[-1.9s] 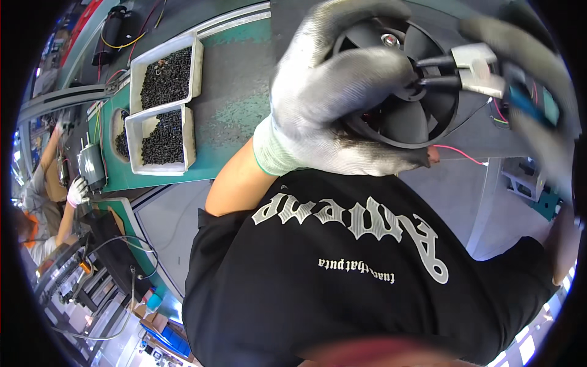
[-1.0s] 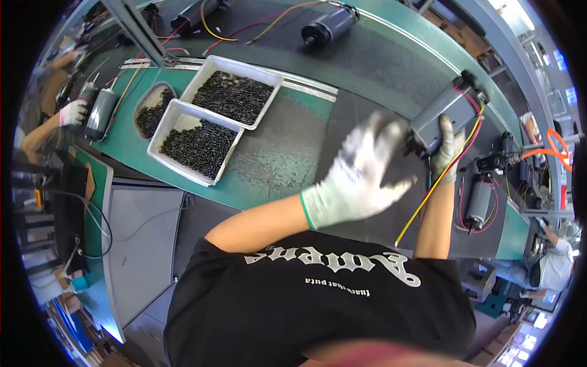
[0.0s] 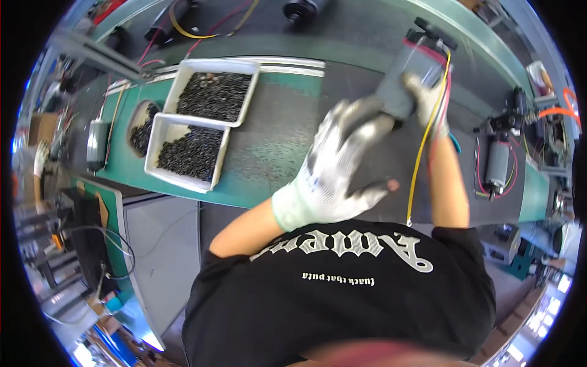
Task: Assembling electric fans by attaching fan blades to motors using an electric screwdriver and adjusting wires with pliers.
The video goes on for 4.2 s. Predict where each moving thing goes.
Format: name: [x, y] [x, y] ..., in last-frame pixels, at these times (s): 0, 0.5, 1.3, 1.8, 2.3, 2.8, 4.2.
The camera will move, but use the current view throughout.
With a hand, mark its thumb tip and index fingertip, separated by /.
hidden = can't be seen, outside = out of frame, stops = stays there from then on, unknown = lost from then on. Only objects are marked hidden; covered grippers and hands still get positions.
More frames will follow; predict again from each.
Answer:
grey motor with black fan: [413, 75] [479, 69] stops
grey motor with black fan: [303, 9] [303, 9] [353, 29] [378, 112] [382, 116] [382, 116] [371, 138]
grey and black power screwdriver: [506, 123] [506, 123] [506, 123] [506, 123] [510, 124] [450, 191] [426, 162]
left hand: [390, 189]/[384, 125] [274, 204]/[278, 198] [189, 156]/[183, 141] [217, 70]/[214, 60] [262, 132]/[264, 107] [361, 182]/[375, 181] [359, 157]/[374, 163]
right hand: [408, 72]/[415, 55] outside [383, 40]/[387, 53] [371, 168]/[370, 163] [502, 124]/[497, 108] [506, 191]/[502, 146] [474, 164]/[460, 136]

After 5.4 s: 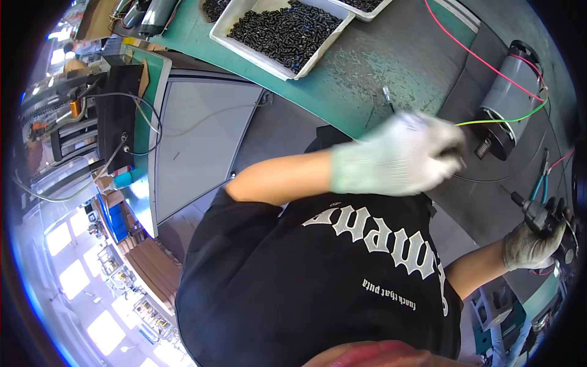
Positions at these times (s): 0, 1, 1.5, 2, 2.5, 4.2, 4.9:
grey and black power screwdriver: [543, 218] [538, 228] [540, 260] [543, 253] [542, 220] hidden hidden
left hand: [444, 144]/[442, 126] [265, 4]/outside [450, 141]/[469, 124] [490, 179]/[492, 177] [483, 159]/[483, 183] [258, 4]/outside outside

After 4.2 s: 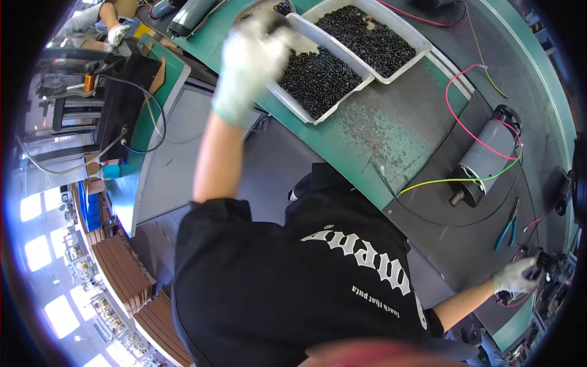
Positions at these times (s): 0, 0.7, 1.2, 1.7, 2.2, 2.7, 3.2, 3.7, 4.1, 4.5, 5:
grey motor with black fan: [488, 156] [488, 156] [488, 156] [488, 156] [488, 156] [500, 179] [518, 231] [507, 229] [490, 238] [523, 229] [554, 157]
blue-handled pliers: [512, 223] [519, 227] [541, 247] [533, 243] [534, 186] [534, 213] [529, 258] [534, 280] [548, 256] [523, 223] [523, 223]
grey and black power screwdriver: [546, 266] [558, 273] stops
left hand: [293, 47]/[293, 35] [250, 5]/[252, 6] [507, 142]/[515, 156] [508, 173]/[501, 173] [526, 149]/[519, 147] [528, 171]/[507, 130] [489, 274]/[544, 232] [478, 273]/[526, 244] [469, 293]/[537, 244] [511, 259]/[547, 199] [431, 269]/[453, 244]
right hand: [535, 254]/[542, 253] [508, 233]/[522, 229] [515, 234]/[542, 208] [525, 235]/[545, 198] [529, 194]/[545, 168] [523, 216]/[527, 191] [520, 307]/[540, 280] [526, 263]/[546, 226] [546, 239]/[561, 225] [466, 219]/[481, 206] [558, 131]/[556, 134]

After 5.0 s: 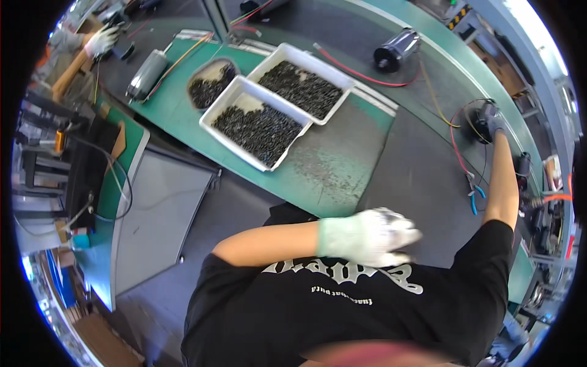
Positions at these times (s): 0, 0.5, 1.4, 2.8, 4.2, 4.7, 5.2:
grey motor with black fan: [397, 50] [402, 53] [416, 91] [420, 143] [404, 165] [408, 166] [416, 143]
grey and black power screwdriver: [532, 204] [532, 204] hidden [509, 194] [463, 198] [450, 193] [484, 196]
left hand: [402, 256]/[411, 230] [401, 138]/[392, 116] [412, 126]/[404, 99] [350, 109]/[353, 101] [402, 187]/[399, 187] [405, 187]/[400, 185] [402, 184]/[407, 188]
right hand: [479, 98]/[479, 101] [385, 54]/[384, 62] [443, 93]/[446, 107] [511, 190]/[509, 177] [476, 190]/[477, 174] [456, 187]/[460, 169] [508, 187]/[509, 170]

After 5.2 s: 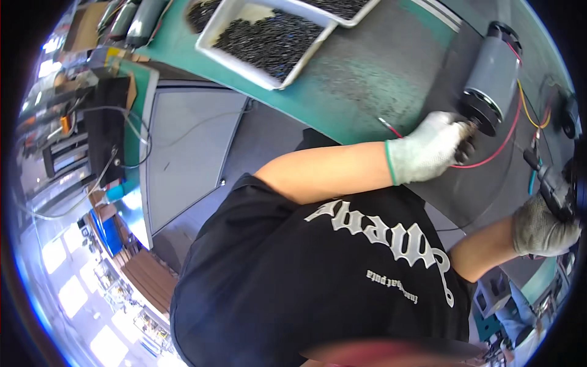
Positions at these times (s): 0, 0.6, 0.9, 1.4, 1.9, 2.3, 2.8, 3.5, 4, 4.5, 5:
grey motor with black fan: [491, 78] [487, 75] [487, 75] [487, 75] [487, 75] [487, 75] [487, 75] [474, 103] [477, 94] [472, 82] [487, 76]
grey and black power screwdriver: [557, 191] [544, 192] hidden [557, 225] [536, 231] [543, 218] [530, 210] [534, 159] [542, 160] hidden hidden
left hand: [469, 125]/[473, 132] [265, 13]/[257, 5] [261, 14]/[250, 8] [463, 146]/[464, 129] [475, 174]/[472, 170] [468, 126]/[467, 148] [474, 151]/[460, 177] [466, 119]/[472, 138] [472, 120]/[472, 139] [457, 130]/[445, 127] [199, 2]/[194, 0]

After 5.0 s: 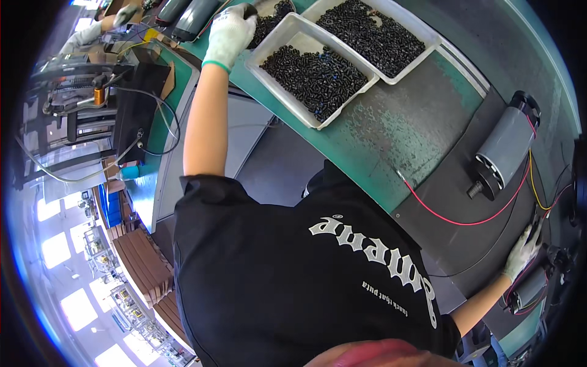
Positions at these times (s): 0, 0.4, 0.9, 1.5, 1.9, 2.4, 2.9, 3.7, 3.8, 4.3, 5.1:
grey motor with black fan: [506, 145] [506, 145] [506, 145] [506, 145] [506, 145] [506, 145] [506, 145] [547, 208] [537, 215] [516, 217] [547, 142]
blue-handled pliers: [536, 225] [536, 225] [543, 245] [532, 230] [530, 239] [539, 255] [542, 225] hidden hidden [557, 282] hidden
left hand: [257, 15]/[251, 11] [262, 13]/[259, 7] [241, 8]/[245, 7] [244, 3]/outside [253, 10]/[260, 5] [543, 201]/[560, 151] [541, 205]/[560, 184] unknown
right hand: [530, 227]/[542, 220] [529, 231]/[541, 225] [536, 244]/[536, 241] [526, 223]/[531, 217] [523, 228]/[534, 223] [520, 239]/[552, 219] [527, 220]/[550, 197] [529, 299]/[553, 257] [541, 281]/[570, 235] unknown

